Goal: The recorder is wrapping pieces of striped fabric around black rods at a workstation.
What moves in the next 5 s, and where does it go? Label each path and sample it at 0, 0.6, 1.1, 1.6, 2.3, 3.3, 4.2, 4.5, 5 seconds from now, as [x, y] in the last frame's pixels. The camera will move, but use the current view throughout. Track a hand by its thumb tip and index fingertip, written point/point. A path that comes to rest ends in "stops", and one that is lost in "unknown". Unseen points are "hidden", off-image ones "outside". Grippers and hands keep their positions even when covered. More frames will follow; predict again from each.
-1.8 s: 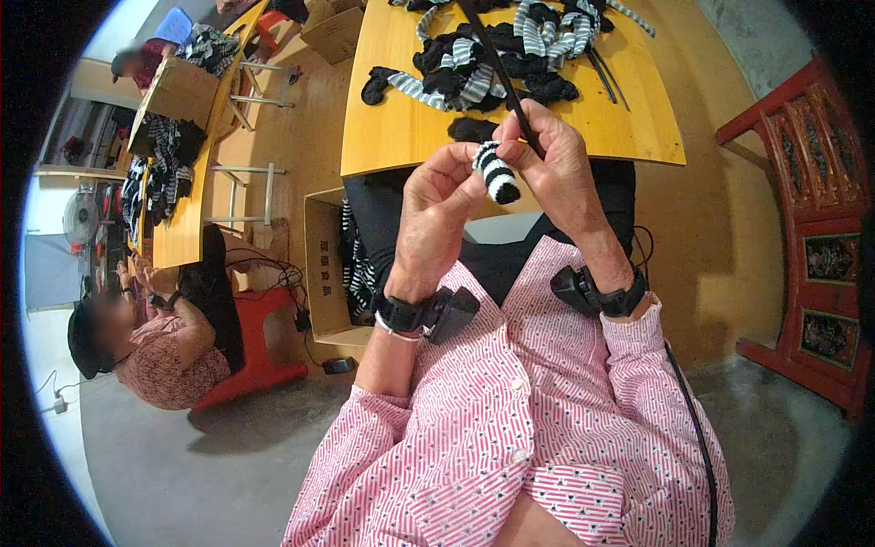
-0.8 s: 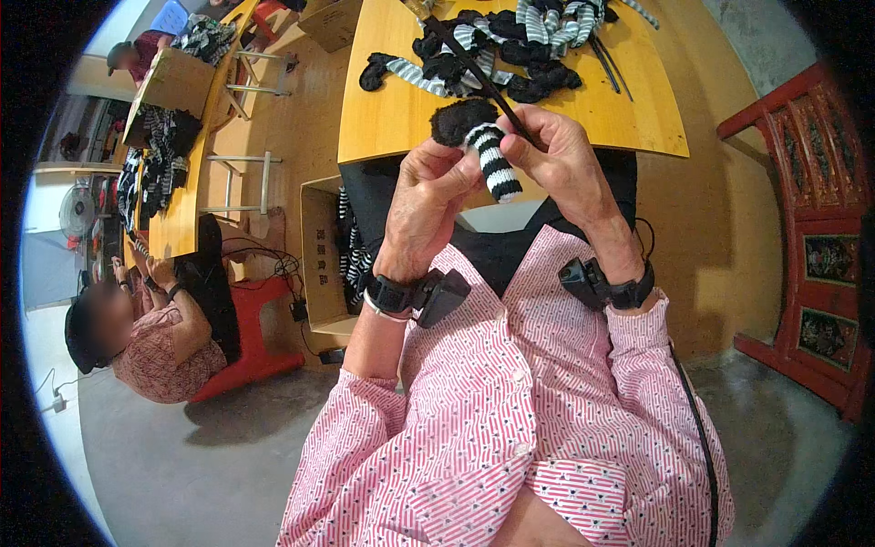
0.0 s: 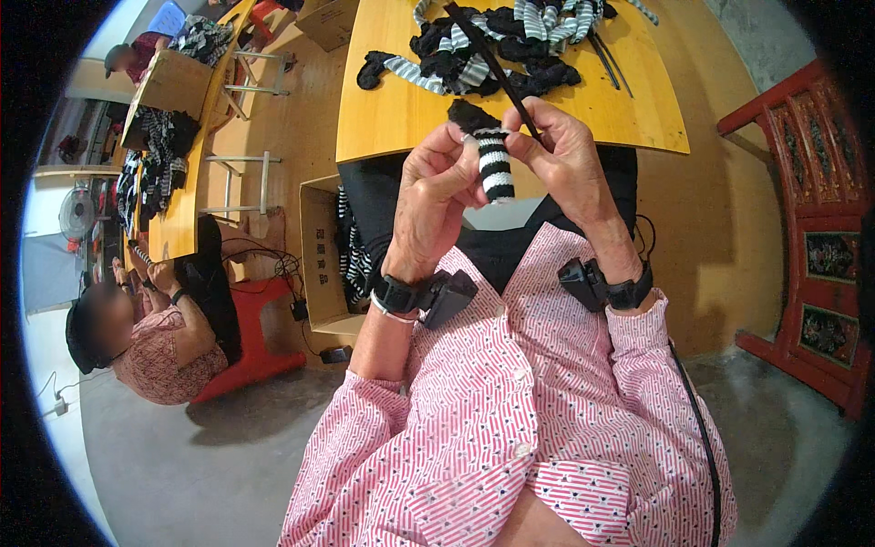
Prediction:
black-and-white striped fabric tube with black fuzzy end: [489, 148] [507, 151] [490, 147] [442, 145] [410, 78] [447, 36] [455, 5] [465, 12] [504, 21]
thin black rod: [495, 68] [506, 60] [486, 59] [446, 72] [584, 22] [521, 87] [506, 90] [510, 96] [529, 107]
left hand: [477, 144]/[482, 141] [490, 164]/[495, 143] [480, 169]/[479, 133] [445, 139]/[451, 118] [376, 44]/[412, 51] outside outside outside [548, 25]/[535, 21]
right hand: [500, 141]/[506, 136] [509, 122]/[511, 118] [494, 122]/[499, 128] [460, 141]/[457, 146] [580, 31]/[559, 42] [524, 114]/[520, 120] [515, 116]/[512, 123] [518, 118]/[515, 124] [524, 118]/[520, 120]

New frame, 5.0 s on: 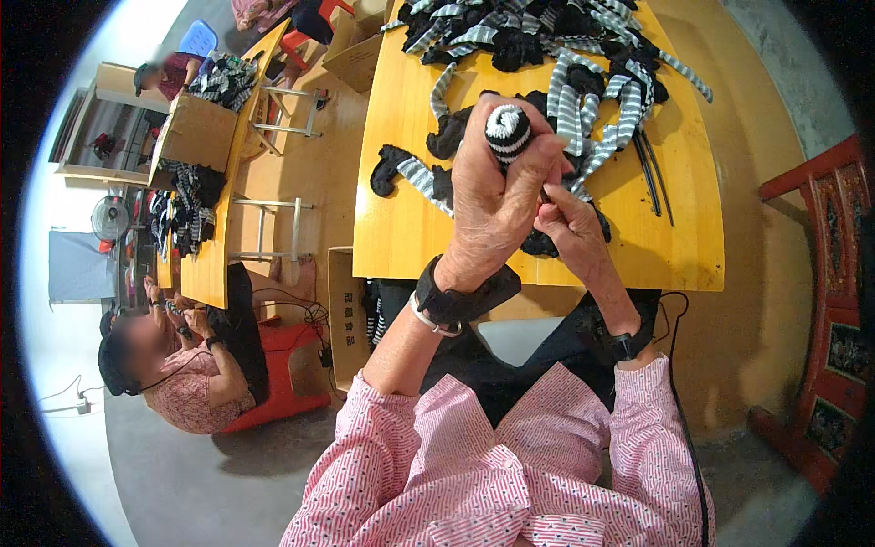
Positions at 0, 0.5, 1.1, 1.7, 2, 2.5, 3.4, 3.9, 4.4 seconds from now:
black-and-white striped fabric tube with black fuzzy end: [507, 131] [505, 127] [534, 153] [519, 150] [535, 169] [493, 142] [524, 200] [517, 143] [502, 119]
left hand: [554, 135]/[541, 127] [516, 156]/[538, 167] [569, 201]/[562, 178] [574, 135]/[546, 114] [587, 164]/[569, 153] [512, 133]/[512, 134] [577, 78]/[569, 108] [532, 130]/[518, 124] [529, 106]/[524, 152]
right hand: [538, 208]/[534, 210] [537, 210]/[525, 192] [543, 200]/[537, 189] [535, 214]/[529, 198] [544, 219]/[537, 206] [529, 211]/[524, 200] [526, 208]/[530, 225] [522, 215]/[527, 227] [517, 223]/[518, 228]

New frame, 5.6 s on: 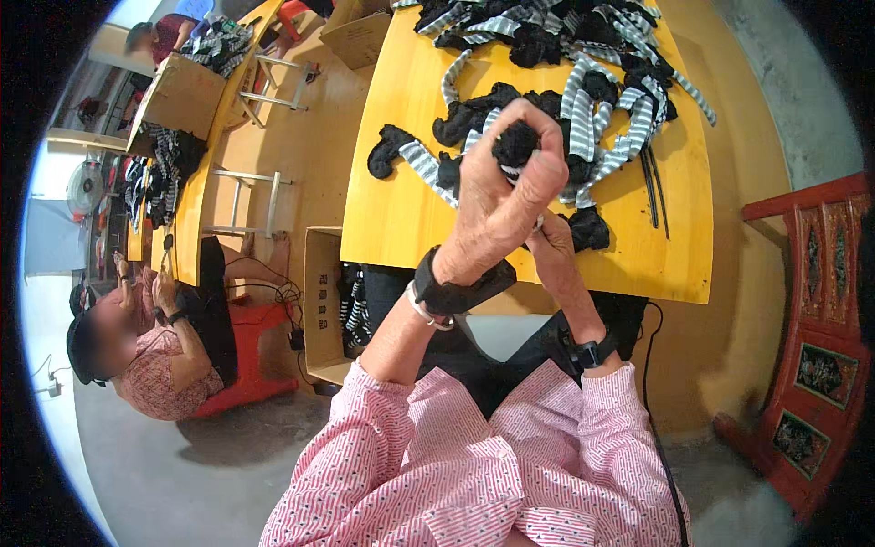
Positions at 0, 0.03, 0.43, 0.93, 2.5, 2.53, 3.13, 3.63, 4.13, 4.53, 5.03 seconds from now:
black-and-white striped fabric tube with black fuzzy end: [515, 150] [508, 144] [508, 129] [514, 163] [466, 147] [464, 147] [480, 172] [509, 179] [488, 167] [471, 171] [416, 139]
left hand: [556, 160]/[546, 157] [551, 151]/[546, 148] [563, 123]/[540, 156] [567, 152]/[535, 158] [404, 90]/[457, 111] [398, 88]/[454, 111] [533, 167]/[497, 151] [556, 185]/[527, 169] [538, 184]/[516, 173] [435, 152]/[468, 134] [318, 104]/[386, 97]
right hand: [516, 221]/[506, 207] [516, 223]/[506, 210] [512, 223]/[505, 215] [517, 223]/[505, 217] [510, 223]/[519, 232] [510, 222]/[518, 233] [510, 219]/[508, 225] [512, 221]/[498, 210] [511, 215]/[497, 206] [503, 220]/[496, 213] [500, 221]/[503, 225]

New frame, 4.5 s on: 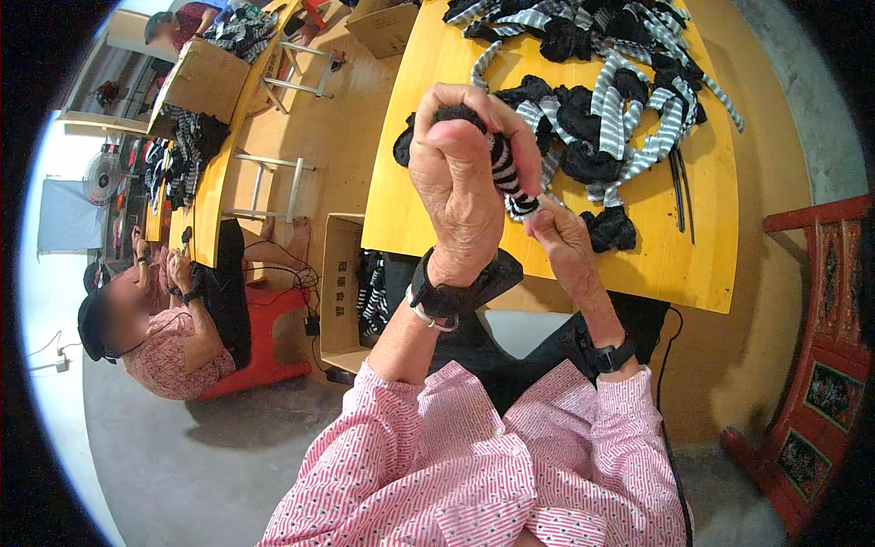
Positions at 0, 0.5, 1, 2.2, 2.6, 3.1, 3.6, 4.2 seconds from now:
black-and-white striped fabric tube with black fuzzy end: [500, 161] [444, 126] [466, 139] [488, 150] [507, 139] [523, 168] [488, 143] [492, 148]
left hand: [466, 136]/[500, 121] [344, 83]/[416, 79] [382, 98]/[458, 95] [429, 132]/[503, 129] [498, 160]/[533, 181] [584, 199]/[543, 192] [428, 89]/[503, 138] [416, 102]/[509, 166]
right hand: [529, 215]/[522, 208] [526, 216]/[529, 220] [526, 212]/[528, 216] [528, 217]/[530, 218] [533, 218]/[526, 212] [536, 218]/[520, 201] [528, 216]/[532, 224] [531, 215]/[523, 213]

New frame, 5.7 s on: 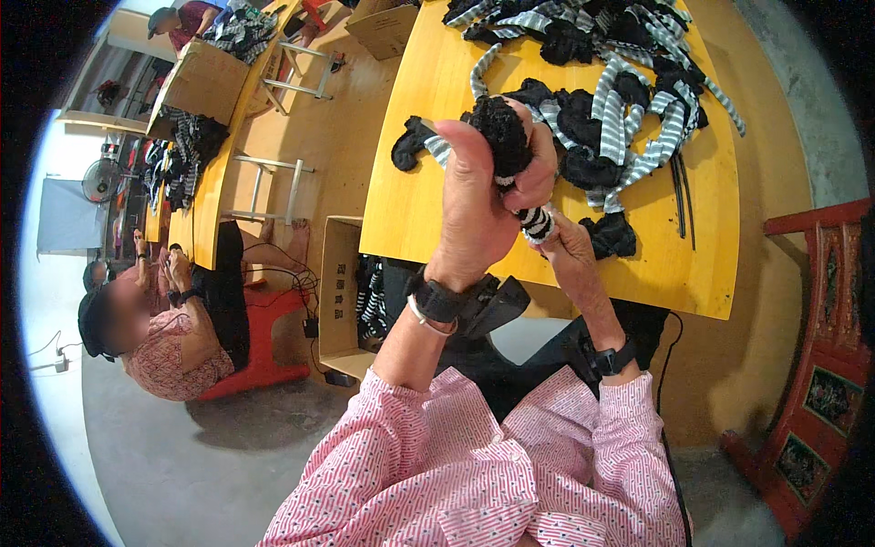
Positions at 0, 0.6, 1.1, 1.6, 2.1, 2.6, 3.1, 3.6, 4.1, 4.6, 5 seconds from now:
black-and-white striped fabric tube with black fuzzy end: [509, 159] [513, 175] [537, 179] [538, 186] [536, 192] [529, 185] [548, 202] [516, 183] [452, 197] [454, 232] [464, 268]
left hand: [423, 117]/[529, 149] [431, 116]/[545, 170] [549, 195]/[552, 199] [482, 135]/[551, 144] [495, 163]/[535, 143] [471, 122]/[516, 135] [527, 168]/[546, 173] [433, 160]/[461, 167] [376, 178]/[401, 165] [360, 186]/[404, 192] [399, 215]/[430, 243]
right hand: [535, 230]/[527, 210] [538, 231]/[525, 216] [539, 229]/[525, 225] [538, 232]/[529, 229] [538, 234]/[526, 219] [534, 236]/[525, 220] [544, 234]/[528, 222] [531, 228]/[525, 227] [522, 257]/[528, 250] [541, 291]/[530, 294] [543, 318]/[538, 320]

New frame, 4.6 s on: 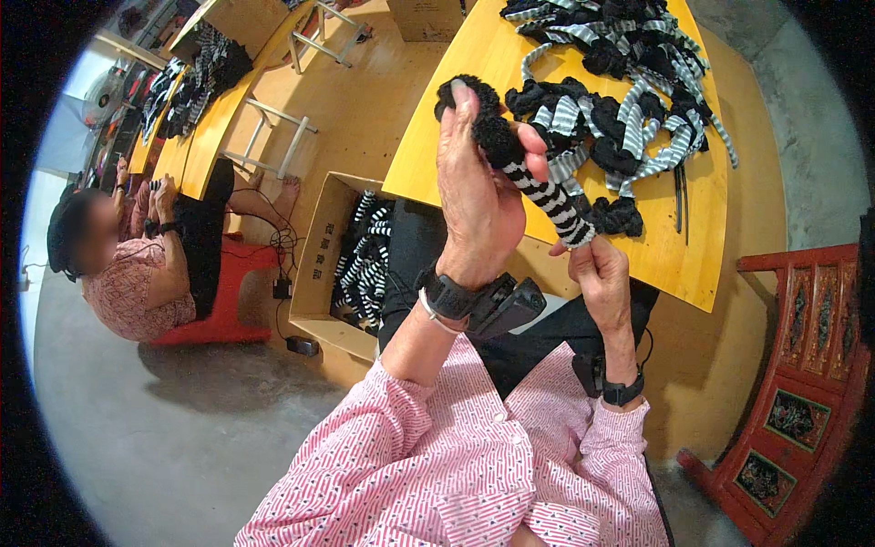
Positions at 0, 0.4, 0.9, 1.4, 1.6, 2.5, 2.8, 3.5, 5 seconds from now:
black-and-white striped fabric tube with black fuzzy end: [517, 167] [526, 196] [531, 197] [532, 202] [536, 201] [547, 207] [545, 211] [559, 225] [537, 208]
left hand: [459, 95]/[494, 114] [503, 121]/[524, 151] [496, 115]/[555, 167] [460, 117]/[550, 144] [467, 129]/[553, 153] [496, 166]/[580, 195] [477, 176]/[577, 170] [499, 200]/[586, 164] [519, 149]/[546, 152]
right hand: [572, 244]/[558, 248] [574, 266]/[564, 273] [573, 271]/[555, 278] [579, 282]/[563, 290] [579, 284]/[561, 293] [586, 288]/[555, 304] [588, 302]/[562, 310] [593, 311]/[562, 315] [580, 275]/[584, 259]

